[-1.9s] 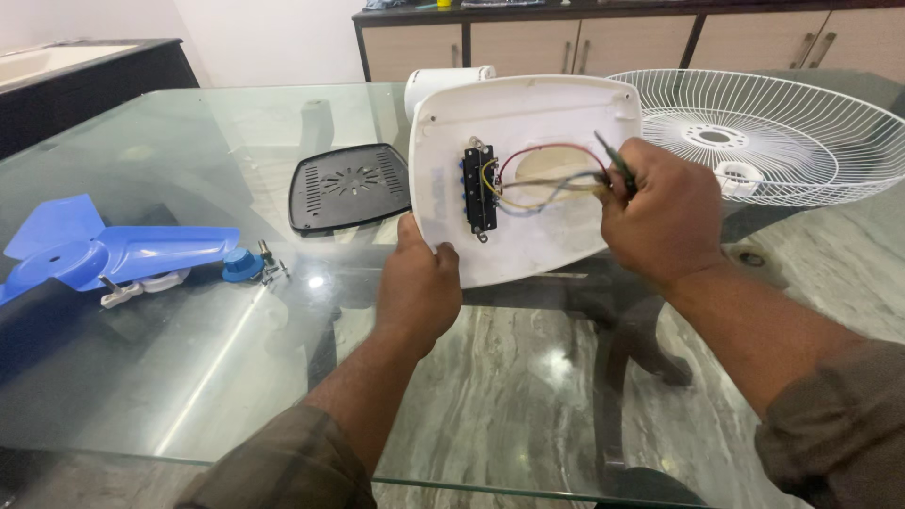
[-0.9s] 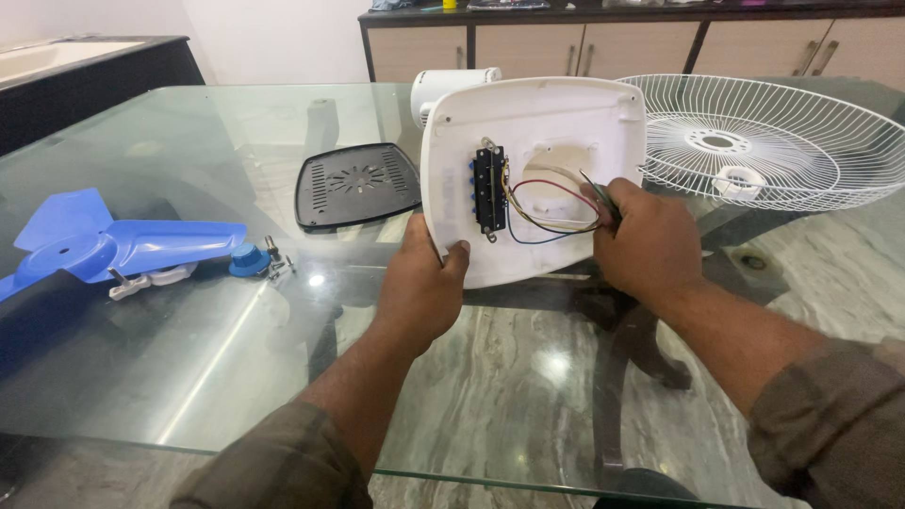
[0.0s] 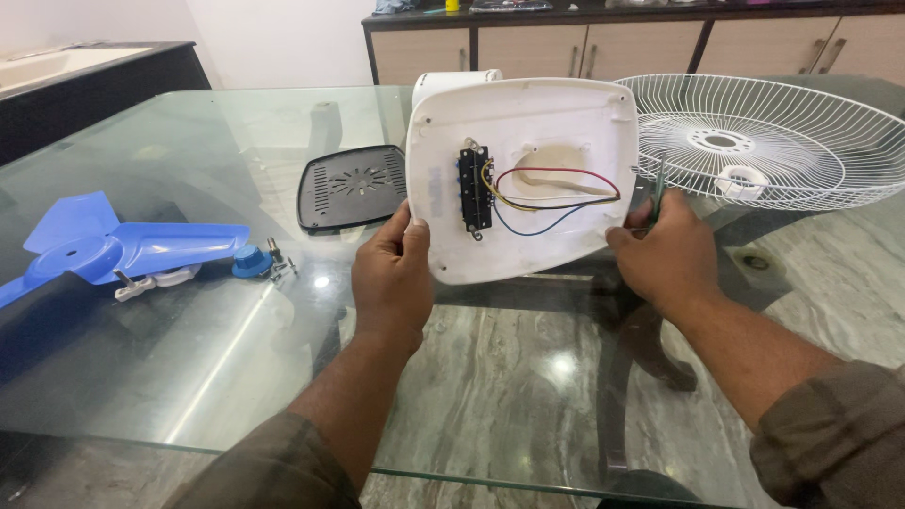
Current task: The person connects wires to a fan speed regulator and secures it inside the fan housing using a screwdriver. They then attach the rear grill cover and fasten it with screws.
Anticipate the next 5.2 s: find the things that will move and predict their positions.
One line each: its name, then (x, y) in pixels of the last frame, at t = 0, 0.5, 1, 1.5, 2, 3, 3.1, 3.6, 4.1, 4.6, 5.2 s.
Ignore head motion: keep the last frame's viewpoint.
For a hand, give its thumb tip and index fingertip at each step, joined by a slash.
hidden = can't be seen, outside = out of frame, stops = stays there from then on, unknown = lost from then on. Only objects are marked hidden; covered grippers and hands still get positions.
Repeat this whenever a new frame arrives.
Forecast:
green screwdriver: (658, 195) (653, 198) (670, 198) (681, 235) (628, 284) (437, 319) (440, 318) (442, 318) (444, 319) (448, 314) (449, 311)
blue three-blade fan propeller: (78, 254) (78, 254) (78, 254) (78, 254) (78, 254) (78, 254) (78, 254) (78, 254) (78, 254) (78, 254) (139, 224)
left hand: (420, 220)/(423, 196) (427, 228)/(410, 204) (441, 237)/(414, 208) (448, 232)/(424, 227) (491, 297)/(475, 298) (249, 292)/(175, 247) (261, 291)/(218, 244) (271, 292)/(235, 236) (278, 295)/(251, 242) (232, 270)/(205, 261) (261, 233)/(233, 204)
right hand: (610, 232)/(643, 224) (604, 227)/(640, 211) (614, 203)/(650, 215) (630, 253)/(655, 261) (604, 311)/(647, 311) (455, 340)/(469, 339) (452, 336)/(472, 340) (451, 340)/(478, 343) stops

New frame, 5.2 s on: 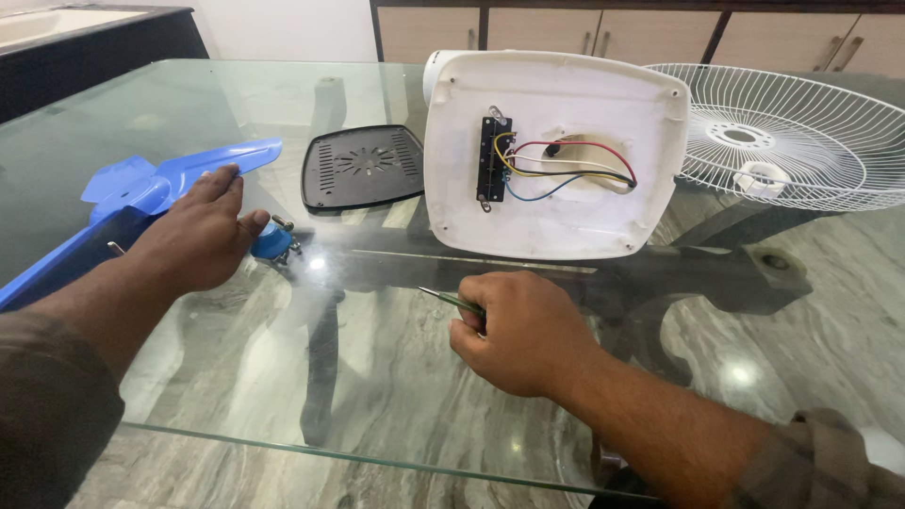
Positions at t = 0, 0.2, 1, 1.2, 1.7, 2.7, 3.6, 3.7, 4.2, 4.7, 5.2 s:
white fan base housing with wiring: (556, 154) (556, 154) (556, 154) (556, 154) (556, 154) (544, 156) (542, 167) stops
green screwdriver: (455, 301) (455, 300) (455, 297) (478, 280) (628, 185) (578, 199) (600, 142) (605, 145) (568, 217) (564, 240) (579, 241)
left hand: (262, 213)/(233, 182) (269, 206)/(245, 183) (368, 251)/(340, 219) (425, 264)/(401, 223) (419, 251)/(383, 213) (436, 220)/(430, 190) (442, 244)/(447, 184) (443, 247)/(448, 187) (441, 239)/(429, 178) (453, 197)/(436, 165) (567, 246)/(569, 245)
right hand: (462, 327)/(490, 334) (462, 327)/(490, 333) (449, 325)/(484, 331) (457, 308)/(497, 322) (568, 180)/(605, 148) (557, 198)/(575, 216) (577, 159)/(580, 166) (583, 165)/(586, 172) (543, 242)/(548, 254) (521, 265)/(528, 275) (535, 263)/(526, 258)

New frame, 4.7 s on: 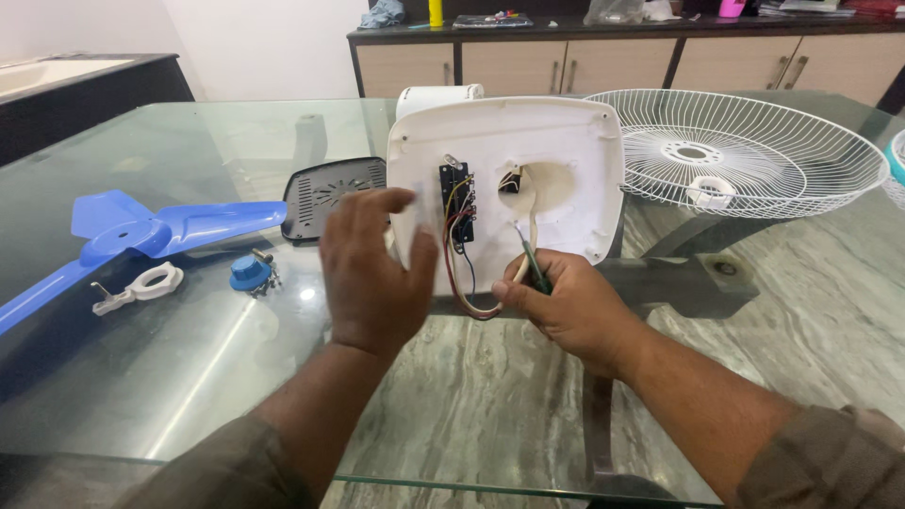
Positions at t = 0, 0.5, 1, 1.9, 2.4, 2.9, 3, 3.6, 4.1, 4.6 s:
green screwdriver: (533, 263) (546, 263) (659, 226) (615, 247) stops
left hand: (427, 231)/(410, 203) (534, 269)/(537, 268) (513, 229)/(523, 225) (526, 207)/(530, 185) (557, 237)/(538, 214) (490, 297)/(456, 228) (489, 298)/(461, 248) (496, 271)/(466, 254) (479, 274)/(461, 265) (487, 283)/(494, 263)
right hand: (496, 289)/(503, 298) (508, 287)/(500, 282) (591, 231)/(644, 217) (576, 259)/(582, 229) (574, 258)/(586, 235) (579, 256)/(603, 234) stops

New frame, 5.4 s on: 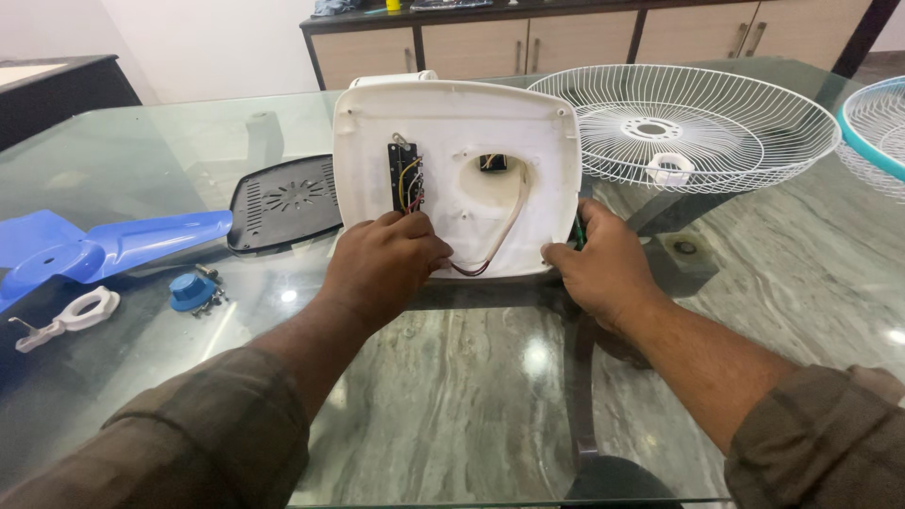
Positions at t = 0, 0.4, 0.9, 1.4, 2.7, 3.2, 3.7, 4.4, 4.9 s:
green screwdriver: (578, 228) (576, 230) (601, 209) (499, 272) (505, 264) (505, 271) (505, 270) (522, 251) (573, 215)
black vented cover plate: (287, 201) (287, 201) (287, 201) (287, 201) (287, 201) (292, 203) (310, 145) (188, 91) (248, 157)
left hand: (438, 262)/(440, 258) (434, 264)/(445, 263) (428, 285)/(448, 253) (429, 288)/(445, 251) (342, 222)/(330, 228) (291, 247)/(298, 244) (284, 183)/(284, 184) (78, 188)/(115, 188) (137, 227)/(163, 230)
right hand: (545, 251)/(555, 214) (545, 250)/(555, 215) (551, 220)/(596, 196) (498, 280)/(504, 272) (499, 276)/(521, 283) (496, 282)/(516, 282) (497, 280)/(517, 283) (500, 257)/(535, 278) (516, 251)/(559, 236)

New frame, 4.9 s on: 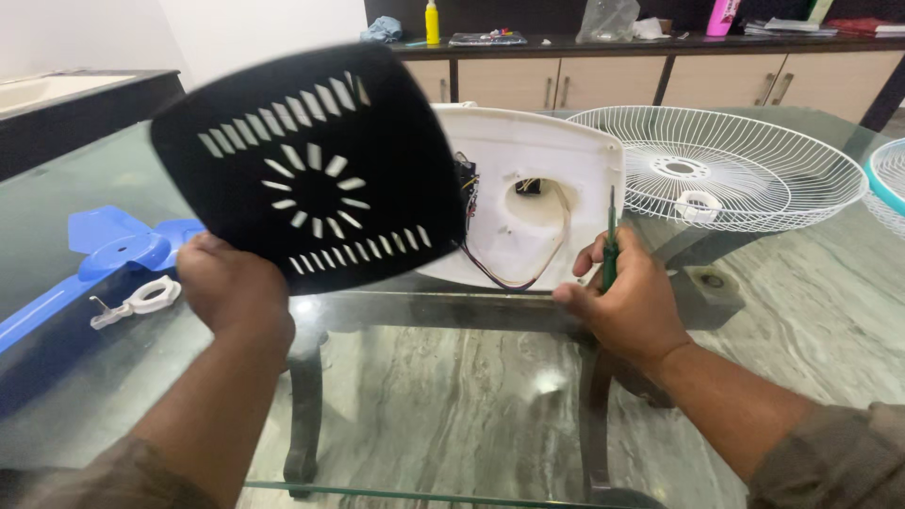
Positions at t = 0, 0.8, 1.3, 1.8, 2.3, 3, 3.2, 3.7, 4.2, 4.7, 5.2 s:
white fan base housing with wiring: (509, 199) (509, 199) (508, 208) (496, 214) (498, 214) (503, 215) (503, 215) (502, 217) (499, 214) (502, 218) (497, 212)
green screwdriver: (609, 249) (639, 244) (643, 239) (638, 233) (647, 217) (636, 226) (635, 227) (633, 226) (635, 161) (631, 203) (621, 231)
black vented cover plate: (311, 177) (503, 221) (515, 216) (503, 219) (502, 218) (505, 217) (505, 217) (501, 219) stops
left hand: (210, 234)/(229, 237) (421, 259)/(395, 220) (436, 274)/(394, 204) (429, 286)/(361, 194) (426, 282)/(369, 194) (424, 274)/(392, 198) (419, 216)/(404, 200) (413, 206)/(416, 204) (404, 128)/(426, 151) (423, 207)/(424, 196) (427, 253)/(429, 247)
right hand: (553, 279)/(595, 268) (571, 276)/(624, 263) (576, 280)/(624, 254) (574, 276)/(621, 252) (583, 249)/(620, 237) (587, 239)/(607, 241) (588, 238)/(609, 239) (588, 240)/(617, 239) (606, 147)/(594, 162) (582, 216)/(579, 207) (570, 253)/(577, 237)

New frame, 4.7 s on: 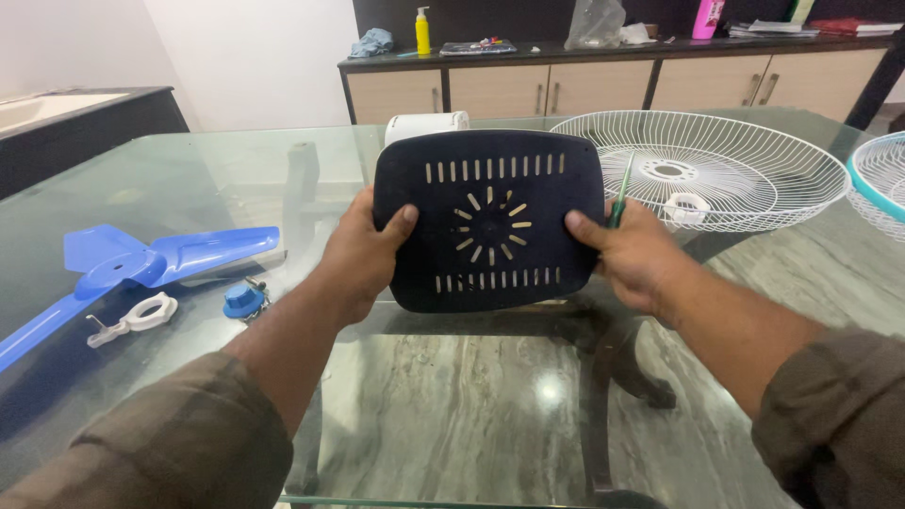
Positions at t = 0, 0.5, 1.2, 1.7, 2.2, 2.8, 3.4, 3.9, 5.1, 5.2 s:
green screwdriver: (619, 201) (610, 229) (613, 241) (617, 241) (631, 236) (615, 244) (618, 243) (615, 241) (599, 256) (604, 253)
black vented cover plate: (489, 222) (486, 216) (490, 219) (489, 219) (491, 217) (491, 219) (491, 219) (490, 220) (472, 228) (476, 223)
left hand: (411, 210)/(413, 199) (417, 257)/(419, 250) (432, 295)/(405, 251) (425, 276)/(414, 254) (396, 256)/(414, 262) (427, 295)/(403, 251) (427, 287)/(408, 254) (452, 311)/(345, 229) (449, 301)/(334, 230) (436, 298)/(341, 229)
right hand: (571, 215)/(568, 206) (560, 252)/(567, 236) (549, 276)/(571, 238) (560, 262)/(587, 241) (592, 240)/(602, 242) (563, 278)/(579, 241) (558, 277)/(578, 246) (537, 292)/(610, 251) (538, 296)/(582, 263) (545, 281)/(585, 256)

